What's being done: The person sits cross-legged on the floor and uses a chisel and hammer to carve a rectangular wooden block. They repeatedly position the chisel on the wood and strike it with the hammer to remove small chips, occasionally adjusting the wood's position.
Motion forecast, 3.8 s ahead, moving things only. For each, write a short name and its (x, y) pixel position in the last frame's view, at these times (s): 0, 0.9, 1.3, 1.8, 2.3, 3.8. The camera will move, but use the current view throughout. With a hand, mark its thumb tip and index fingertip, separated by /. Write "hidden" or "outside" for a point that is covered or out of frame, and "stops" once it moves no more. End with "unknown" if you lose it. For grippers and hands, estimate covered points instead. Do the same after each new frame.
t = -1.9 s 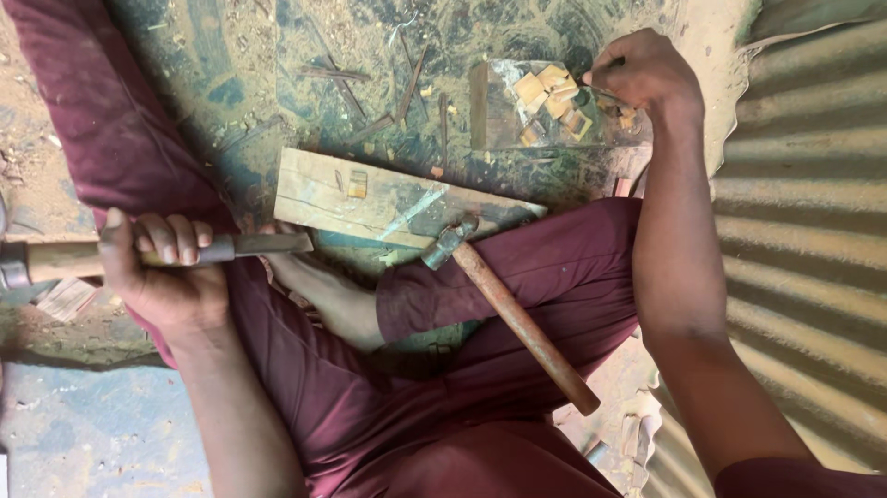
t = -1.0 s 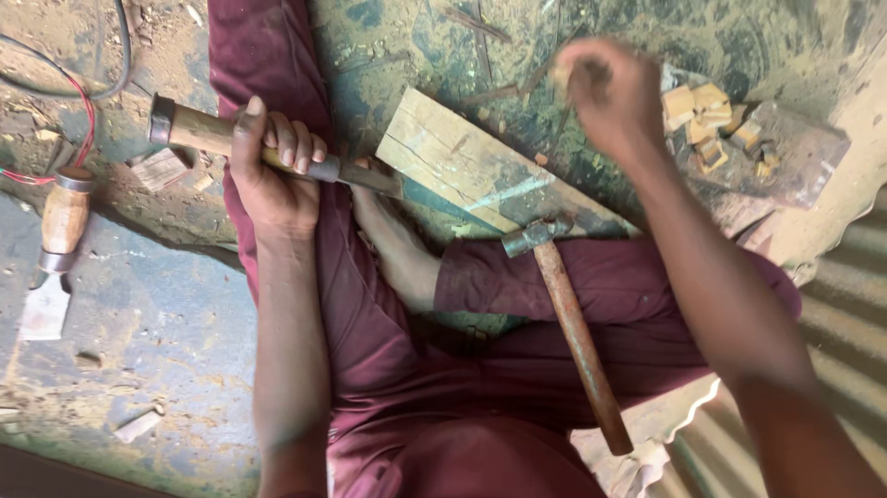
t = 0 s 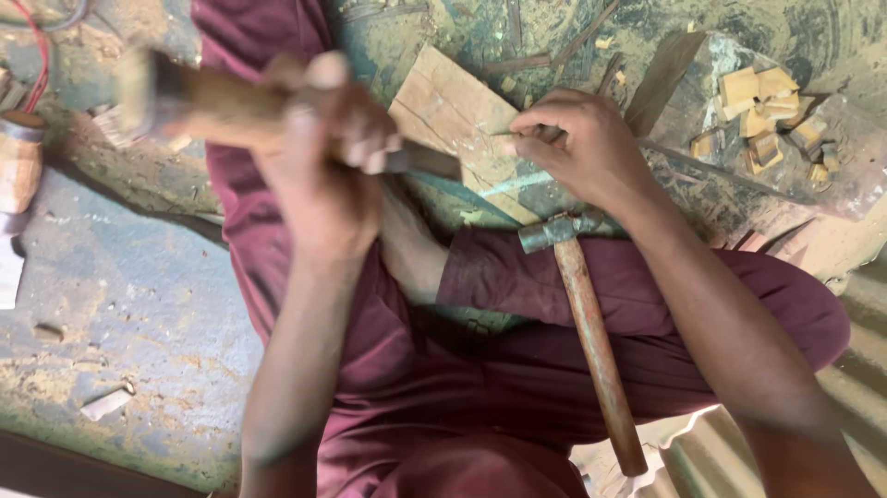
wooden-handled narrow chisel: (305, 129) (483, 111) (535, 143) (550, 104) (559, 125) hidden
wooden-handled hammer: (590, 339) (590, 339) (590, 339) (652, 298) (843, 271) (601, 311)
small pale wood piece: (506, 141) hidden hidden hidden hidden (495, 215)
left hand: (315, 91)/(335, 120) (564, 108)/(541, 115) (592, 176)/(587, 120) (592, 144)/(590, 85) (614, 156)/(619, 128) unknown
right hand: (509, 148)/(512, 133) (509, 156)/(514, 121) (565, 221)/(595, 194) (584, 312)/(614, 269) (724, 269)/(744, 277) (502, 233)/(494, 216)

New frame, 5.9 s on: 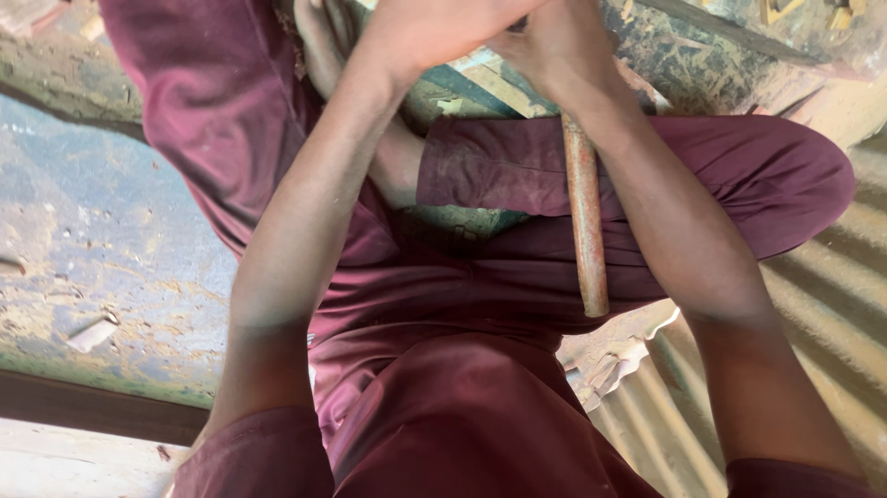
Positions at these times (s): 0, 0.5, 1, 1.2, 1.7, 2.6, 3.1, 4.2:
wooden-handled hammer: (582, 194) (561, 173) (722, 111) (844, 65) (832, 119) (794, 90) (835, 123) (571, 175)
right hand: (485, 30)/(497, 11) (540, 109)/(572, 123) unknown

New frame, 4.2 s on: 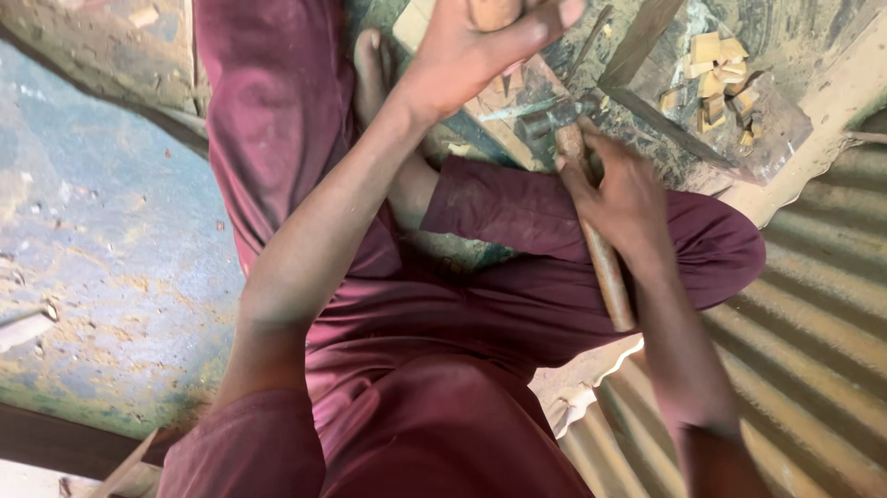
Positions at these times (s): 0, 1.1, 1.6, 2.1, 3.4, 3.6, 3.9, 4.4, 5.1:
wooden-handled narrow chisel: (495, 21) outside outside outside hidden hidden (634, 65) (650, 58) (614, 59)
wooden-handled hammer: (589, 210) (586, 206) (586, 206) (586, 206) (586, 206) (586, 206) (586, 206) (803, 337) (814, 158)
small pale wood piece: hidden hidden (541, 41) (562, 63) hidden hidden hidden hidden hidden
left hand: (543, 22)/(547, 20) outside/(466, 18) outside/(462, 1) outside/(460, 3) unknown
right hand: (562, 165)/(586, 126) (533, 86)/(527, 70) (552, 42)/(549, 26) (550, 73)/(561, 44) (571, 90)/(580, 87) (582, 90)/(587, 82) (605, 140)/(626, 159) (708, 232)/(715, 216) (772, 187)/(782, 171)

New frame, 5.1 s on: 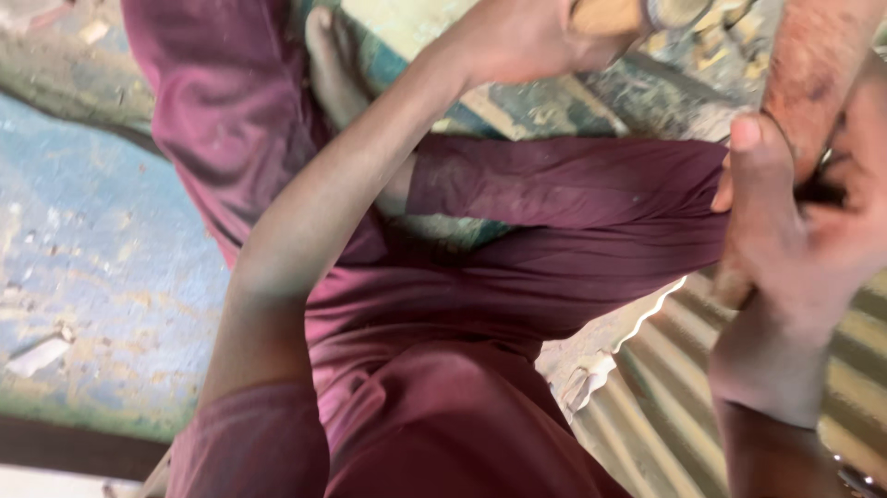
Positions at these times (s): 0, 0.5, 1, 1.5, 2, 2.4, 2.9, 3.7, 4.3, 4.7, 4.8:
wooden-handled narrow chisel: (592, 17) outside outside outside outside outside outside (615, 7) outside (606, 4) (615, 9)
wooden-handled hammer: (804, 97) (619, 215) (607, 207) (607, 207) (607, 207) (607, 207) (607, 207) (607, 207) (812, 167) (870, 92) (874, 219)
right hand: (765, 136)/(775, 118) (585, 181)/(586, 177) (530, 79)/(530, 66) (519, 58)/(522, 26) (527, 55)/(542, 24) (527, 57)/(544, 39) (529, 58)/(545, 23) (555, 65)/(569, 35) (717, 161)/(745, 123) (747, 102)/(789, 49) (742, 107)/(782, 53)

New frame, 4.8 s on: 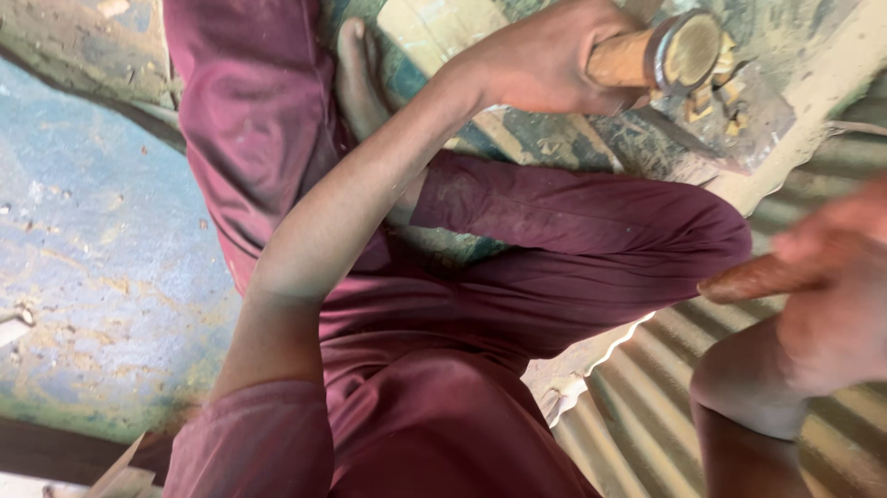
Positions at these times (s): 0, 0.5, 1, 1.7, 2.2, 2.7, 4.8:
wooden-handled narrow chisel: (610, 62) (598, 62) (582, 55) outside outside outside hidden
wooden-handled hammer: (832, 246) (784, 156) (816, 151) (583, 221) (576, 230) stops
left hand: (621, 112)/(646, 54) (614, 112)/(621, 69) (610, 104)/(622, 76) outside/(531, 20) (580, 26)/(495, 47) outside/(465, 11) unknown
right hand: (721, 152)/(753, 110) (716, 141)/(751, 100) (737, 132)/(775, 84) (565, 165)/(566, 142) (533, 85)/(522, 80) (546, 97)/(526, 84) (450, 151)/(449, 157)

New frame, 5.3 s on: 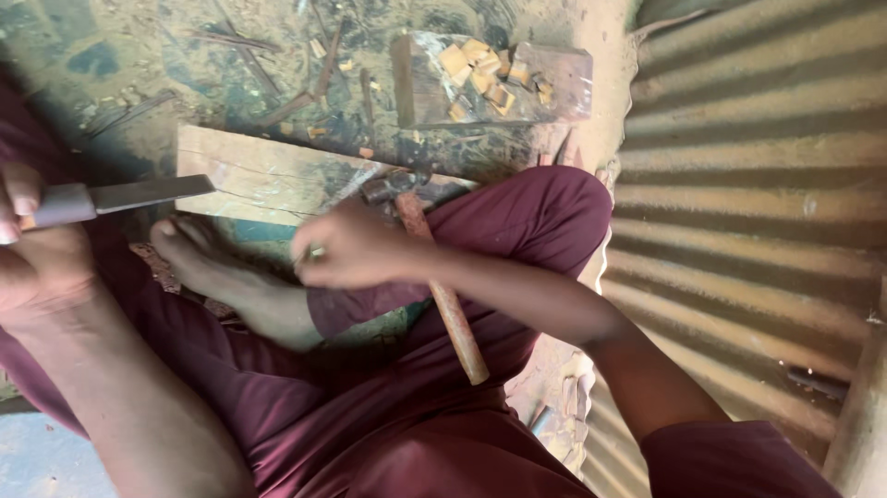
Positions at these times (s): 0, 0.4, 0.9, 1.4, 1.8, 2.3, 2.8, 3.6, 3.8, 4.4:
wooden-handled narrow chisel: (35, 210) (65, 201) (36, 211) (44, 220) (56, 212) (75, 200) (96, 190) (64, 184) (40, 179) outside
small pale wood piece: (316, 253) (567, 72) (595, 69) hidden hidden hidden hidden hidden hidden hidden
small square wood piece: hidden hidden hidden hidden hidden hidden hidden hidden (473, 73) (296, 172)
left hand: outside outside/(26, 222) outside/(22, 228) outside/(18, 226) outside/(30, 219) (9, 149)/(46, 197) (30, 141)/(63, 184) outside/(25, 171) outside/(9, 163) outside
right hand: (321, 258)/(313, 253) (563, 57)/(562, 61) (563, 80)/(564, 64) (527, 110)/(530, 79) (522, 111)/(520, 85) (494, 124)/(507, 101) (507, 112)/(506, 86) (525, 97)/(535, 80) (476, 81)/(471, 80) (299, 166)/(285, 153)

